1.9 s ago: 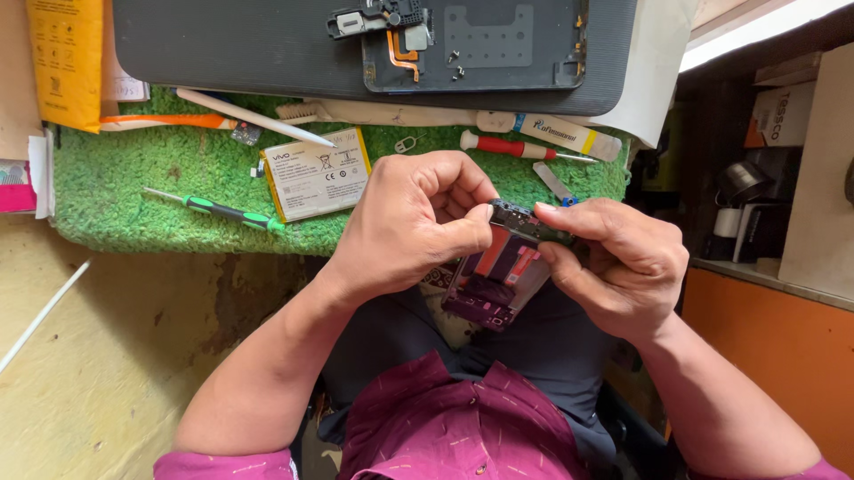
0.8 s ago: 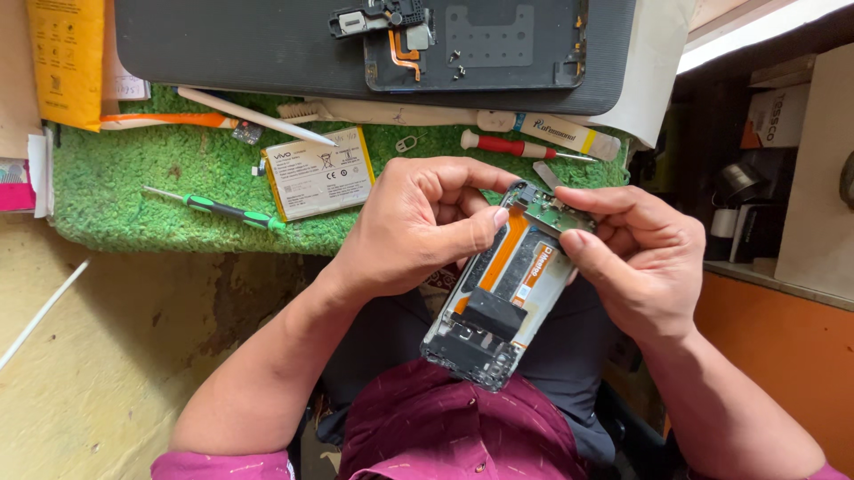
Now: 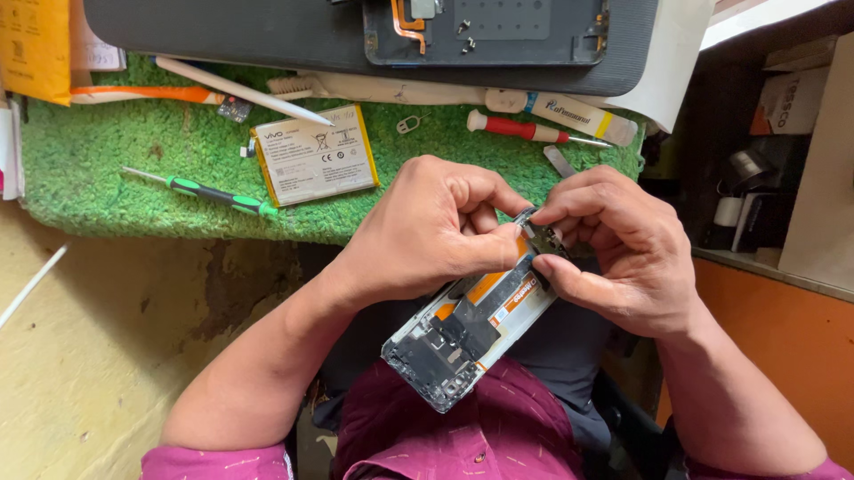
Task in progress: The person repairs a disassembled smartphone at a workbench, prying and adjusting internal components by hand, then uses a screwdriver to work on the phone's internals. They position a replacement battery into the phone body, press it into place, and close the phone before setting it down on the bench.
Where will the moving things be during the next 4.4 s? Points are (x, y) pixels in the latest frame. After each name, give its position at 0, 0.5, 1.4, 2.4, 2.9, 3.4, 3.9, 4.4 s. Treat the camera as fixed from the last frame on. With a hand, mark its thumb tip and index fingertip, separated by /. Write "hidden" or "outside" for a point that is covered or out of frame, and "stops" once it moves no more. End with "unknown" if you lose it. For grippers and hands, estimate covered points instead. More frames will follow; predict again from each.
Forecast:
opened smartphone body: (476, 312) (472, 310) (520, 276) (519, 283) (519, 285) (516, 281) (514, 274) (511, 267)
left hand: (517, 241)/(518, 220) (518, 243)/(518, 225) (528, 281)/(515, 264) (527, 286)/(523, 275) (523, 288)/(515, 277) (519, 287)/(506, 271) (524, 285)/(512, 270) (517, 274)/(505, 259)
right hand: (542, 266)/(545, 219) (536, 265)/(545, 221) (543, 280)/(560, 278) (544, 285)/(556, 282) (542, 286)/(552, 284) (543, 290)/(549, 289) (544, 289)/(549, 280) (544, 294)/(545, 277)

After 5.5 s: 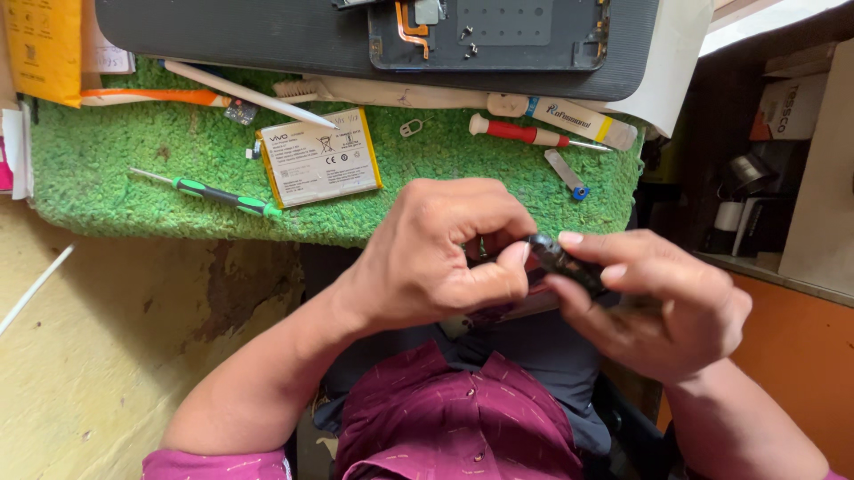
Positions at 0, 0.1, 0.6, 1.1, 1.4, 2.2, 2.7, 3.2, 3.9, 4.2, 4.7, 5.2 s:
opened smartphone body: (536, 280) (532, 276) (528, 195) (484, 201) (469, 193) (491, 189) (491, 189) (491, 189) (487, 187) stops
black plastic speaker module: (360, 3) (360, 3) (360, 3) (360, 3) (360, 3) outside (609, 174) (595, 212) (561, 206) stops
left hand: (521, 256)/(518, 244) (531, 244)/(532, 224) (253, 71)/(252, 74) (165, 142)/(150, 133) (236, 109)/(228, 99) outside (549, 187)/(560, 180) (570, 249)/(564, 237) (517, 259)/(529, 180) (514, 261)/(529, 182) (517, 259)/(547, 172) (529, 253)/(553, 177)
right hand: (554, 286)/(624, 254) (576, 253)/(656, 222) (586, 225)/(632, 158) (513, 250)/(564, 159) (509, 247)/(578, 151) (588, 213)/(657, 177) (590, 235)/(696, 163) (568, 231)/(634, 171) (548, 253)/(663, 117) (552, 245)/(644, 131) (547, 245)/(642, 131) (540, 246)/(651, 131)

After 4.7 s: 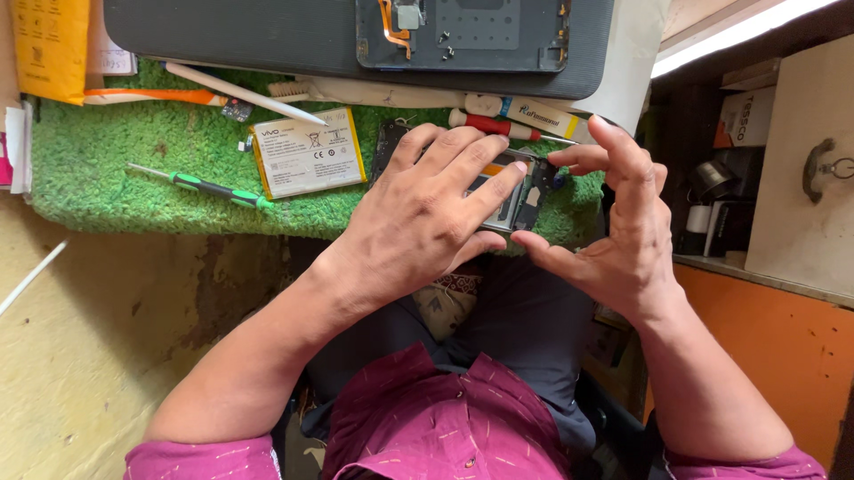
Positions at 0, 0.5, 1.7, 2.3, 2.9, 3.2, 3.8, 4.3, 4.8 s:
opened smartphone body: (462, 177) (461, 178) (452, 180) (446, 176) (444, 175) (443, 177) (456, 191) (470, 205) (515, 239)
black plastic speaker module: (534, 196) (534, 196) (552, 195) (523, 200) (515, 200) (515, 199) (538, 233) (551, 257) (567, 286)
left hand: (496, 246)/(519, 162) (506, 240)/(525, 167) (497, 249)/(505, 163) (489, 240)/(506, 163) (490, 246)/(514, 180) (494, 245)/(510, 182) (518, 251)/(528, 220) (515, 303)/(541, 258) (529, 293)/(539, 283)
right hand: (524, 235)/(599, 121) (517, 235)/(606, 121) (538, 236)/(636, 128) (514, 240)/(600, 128) (512, 241)/(569, 134) (516, 241)/(571, 135) (551, 218)/(544, 194) (560, 243)/(560, 239) (573, 266)/(571, 246)

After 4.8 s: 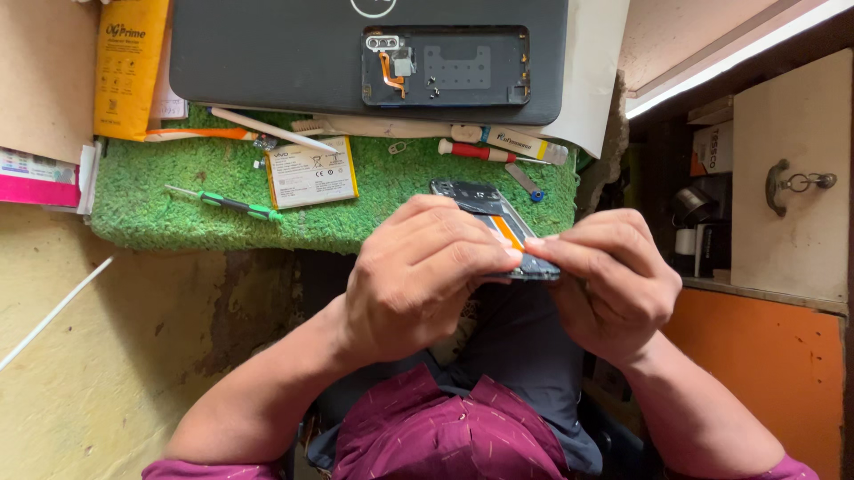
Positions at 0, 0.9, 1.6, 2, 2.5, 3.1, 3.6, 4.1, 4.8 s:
opened smartphone body: (491, 231) (434, 201) stops
black plastic speaker module: (535, 267) (504, 221) (496, 205) stops
left hand: (502, 270)/(506, 255) (491, 251)/(495, 240) (476, 260)/(488, 208) (484, 249)/(490, 210) (487, 237)/(492, 206) (493, 238)/(495, 206) (499, 233)/(496, 209) (496, 231)/(496, 205) (491, 230)/(491, 207)
right hand: (545, 257)/(538, 236) (583, 198)/(605, 167) (514, 243)/(531, 176) (516, 230)/(536, 172) (531, 210)/(553, 168) (539, 193)/(552, 165) (461, 73)/(471, 69) (438, 59)/(440, 53) (507, 138)/(514, 128)

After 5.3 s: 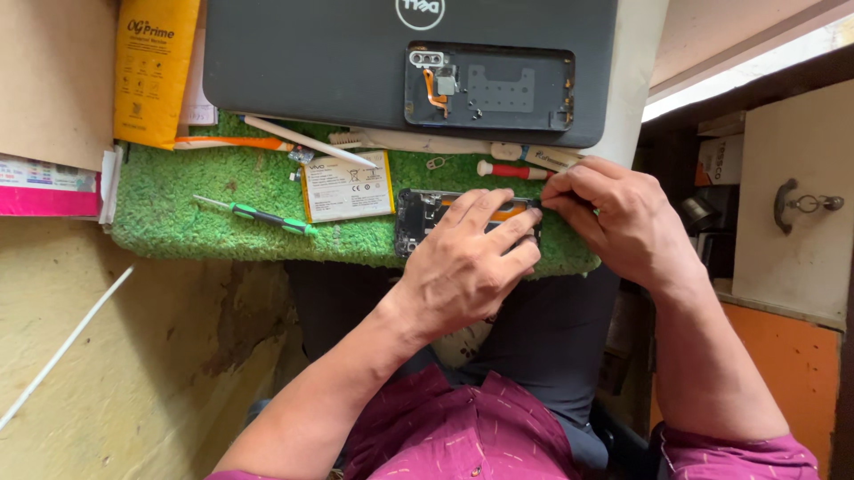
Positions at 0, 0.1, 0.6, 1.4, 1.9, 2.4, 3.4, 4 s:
right hand: (556, 204)/(556, 193) (555, 205)/(553, 197) (554, 204)/(550, 195) (548, 216)/(546, 203) (555, 188)/(539, 163) (580, 157)/(566, 145) (558, 213)/(553, 198) (552, 227)/(545, 208)

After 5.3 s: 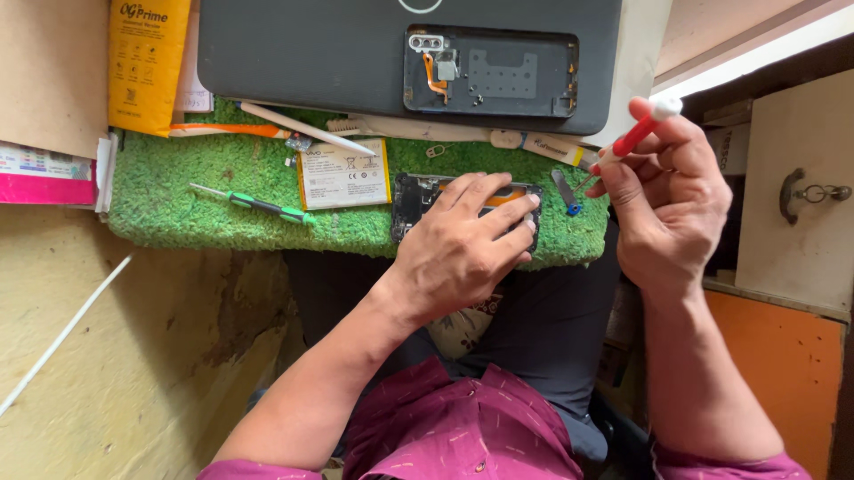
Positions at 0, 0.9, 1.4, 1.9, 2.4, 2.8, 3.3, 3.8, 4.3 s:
red and white screwdriver: (630, 140) (607, 169) (610, 169) (597, 171) (587, 171) (577, 166) (584, 183) (591, 168) (591, 175)
left hand: (522, 259)/(528, 226) (525, 256)/(530, 227) (526, 258)/(529, 227) (524, 257)/(531, 226) (526, 255)/(529, 224) (529, 254)/(532, 223) (527, 255)/(530, 222) (526, 255)/(531, 222) (503, 250)/(530, 222)
right hand: (593, 155)/(624, 109) (579, 189)/(658, 155) (580, 183)/(662, 145) (576, 183)/(645, 137) (579, 172)/(599, 134) (576, 177)/(589, 154) (573, 176)/(599, 146) (592, 179)/(603, 144) (575, 174)/(590, 141)

